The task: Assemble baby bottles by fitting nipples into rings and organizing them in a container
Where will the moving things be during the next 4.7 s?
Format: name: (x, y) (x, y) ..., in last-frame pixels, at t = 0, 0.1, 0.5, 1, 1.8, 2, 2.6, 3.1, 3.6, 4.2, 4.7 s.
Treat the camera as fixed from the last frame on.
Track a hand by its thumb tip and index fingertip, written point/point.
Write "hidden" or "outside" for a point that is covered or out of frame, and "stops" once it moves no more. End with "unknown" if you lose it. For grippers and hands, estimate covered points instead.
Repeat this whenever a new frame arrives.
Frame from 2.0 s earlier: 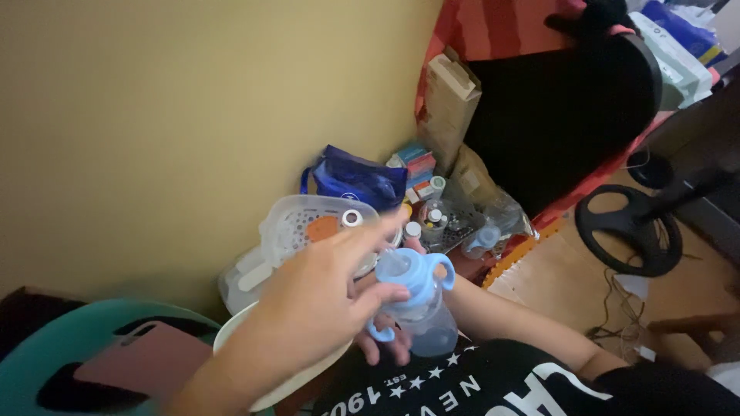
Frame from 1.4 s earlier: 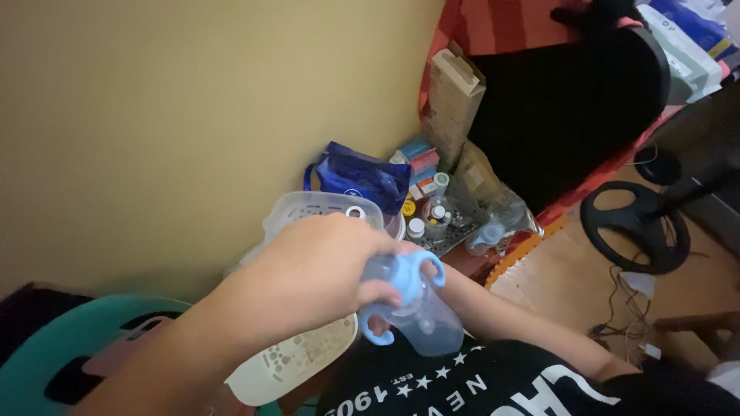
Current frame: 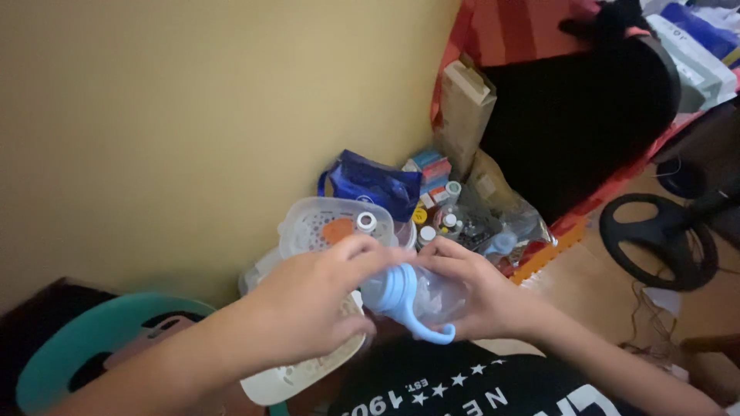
clear baby bottle with light blue handles: (421, 296) (419, 296) (413, 290) (410, 316) (409, 281) (397, 290) (392, 323) (406, 315) (420, 315) (419, 298) (464, 261)
clear bottle cap: (372, 289) (367, 282) (364, 278) (364, 318) (295, 273) (349, 249) (355, 330) (358, 340) (353, 326) (346, 308) (406, 279)
left hand: (383, 318)/(396, 256) (391, 305)/(369, 247) (384, 292)/(355, 242) (387, 339)/(371, 310) (268, 248)/(290, 243) (351, 223)/(353, 224) (369, 364)/(367, 305) (366, 366)/(368, 317) (372, 362)/(369, 302) (355, 293)/(362, 314) (424, 309)/(413, 259)
right hand: (428, 333)/(403, 272) (423, 331)/(401, 266) (409, 322)/(394, 251) (424, 361)/(391, 307) (415, 315)/(394, 273) (401, 328)/(381, 284) (405, 369)/(398, 304) (463, 334)/(416, 298) (460, 282)/(445, 292) (490, 269)/(455, 265) (491, 242)/(465, 244)

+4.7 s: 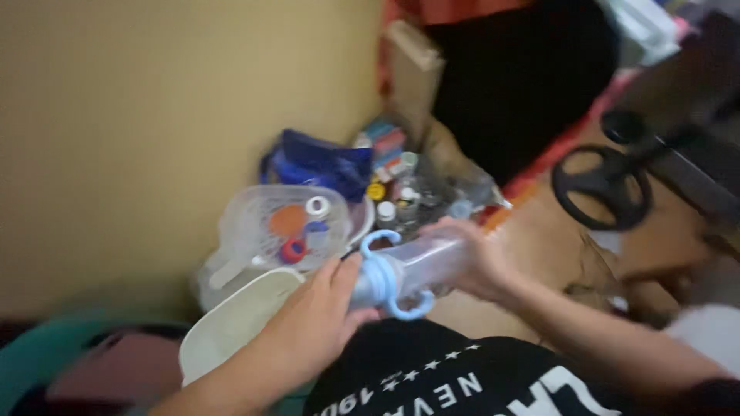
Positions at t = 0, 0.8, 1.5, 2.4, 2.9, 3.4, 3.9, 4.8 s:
clear baby bottle with light blue handles: (414, 268) (463, 212) (440, 224) (405, 239) stops
red bottle ring: (294, 248) (294, 248) (294, 248) (294, 248) (294, 248) (303, 266) (328, 200) (294, 218)
left hand: (378, 317)/(363, 264) (435, 244)/(440, 239) (436, 239)/(439, 222) (308, 318)/(302, 297) (335, 324)/(292, 272) (281, 296)/(275, 283) (271, 239)/(259, 233) (277, 224)/(278, 204)
right hand: (447, 231)/(422, 233) (473, 288)/(457, 292) (438, 253)/(435, 255) (351, 294)/(348, 310) (323, 283)/(312, 274) (310, 274)/(293, 258) (334, 194)/(325, 192) (302, 205)/(305, 202)

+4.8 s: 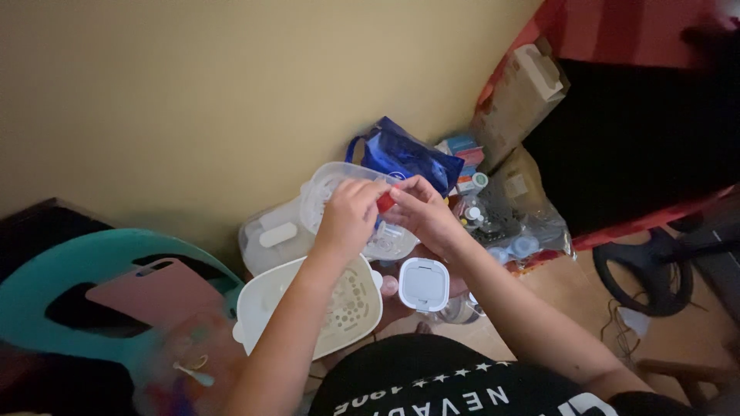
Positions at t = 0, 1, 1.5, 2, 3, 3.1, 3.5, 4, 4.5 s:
red bottle ring: (386, 200) (384, 169) (378, 163) (391, 145) (366, 197) (367, 194) (361, 204) stops
dark blue bottle ring: (355, 234) (355, 234) (355, 234) (355, 234) (355, 234) (355, 234) (347, 217) (337, 195) (377, 206)
dark blue bottle ring: (386, 222) (386, 222) (386, 222) (386, 222) (385, 220) (384, 219) (384, 218) (397, 203) (409, 217)
clear silicone nipple: hidden (386, 187) (382, 170) (394, 146) (364, 198) (367, 195) (361, 205) stops
left hand: (372, 200)/(382, 182) (374, 183)/(372, 167) (370, 169)/(374, 163) (388, 160)/(377, 126) (363, 191)/(358, 188) (369, 198)/(360, 191) (357, 233)/(354, 225) (341, 203)/(329, 189) (369, 197)/(374, 202)
right hand: (399, 190)/(400, 189) (402, 177)/(393, 173) (397, 157)/(386, 159) (409, 137)/(392, 143) (393, 221)/(371, 221) (394, 222)/(372, 224) (396, 224)/(370, 206) (401, 207)/(397, 201) (409, 218)/(397, 202)

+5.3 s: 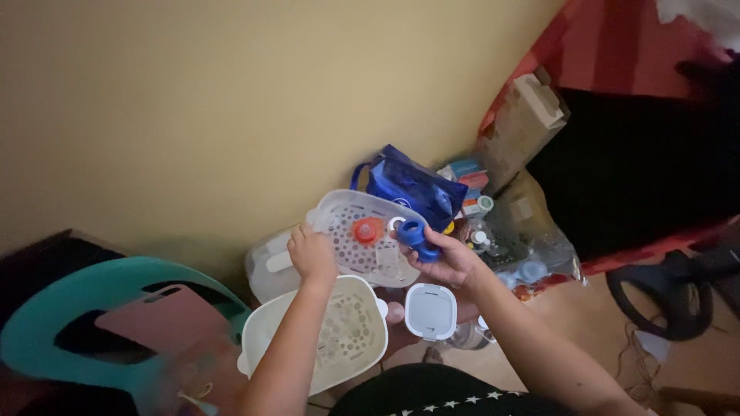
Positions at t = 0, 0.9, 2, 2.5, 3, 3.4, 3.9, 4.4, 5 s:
dark blue bottle ring: (409, 232) (398, 230) (387, 231) (394, 230) (393, 238) (428, 250) (428, 241) (360, 219) (351, 247)
dark blue bottle ring: (428, 250) (407, 255) (403, 259) (415, 244) (420, 250) (436, 266) (444, 258) (447, 250) (447, 245)
clear silicone nipple: hidden (385, 239) (384, 231) (391, 229) (390, 238) (410, 241) (413, 242) (345, 215) (351, 246)
left hand: (321, 239)/(317, 239) (387, 250)/(382, 232) (388, 230)/(373, 214) (376, 227)/(371, 222) (371, 230)/(380, 227) (393, 232)/(397, 236) (409, 238)/(417, 225) (361, 219)/(353, 209) (345, 209)/(342, 205)
right hand: (428, 226)/(402, 225) (402, 228)/(396, 229) (398, 230)/(384, 213) (397, 234)/(398, 220) (400, 240)/(397, 225) (424, 258)/(416, 238) (425, 247)/(424, 228) (450, 238)/(439, 228) (457, 230)/(429, 237)

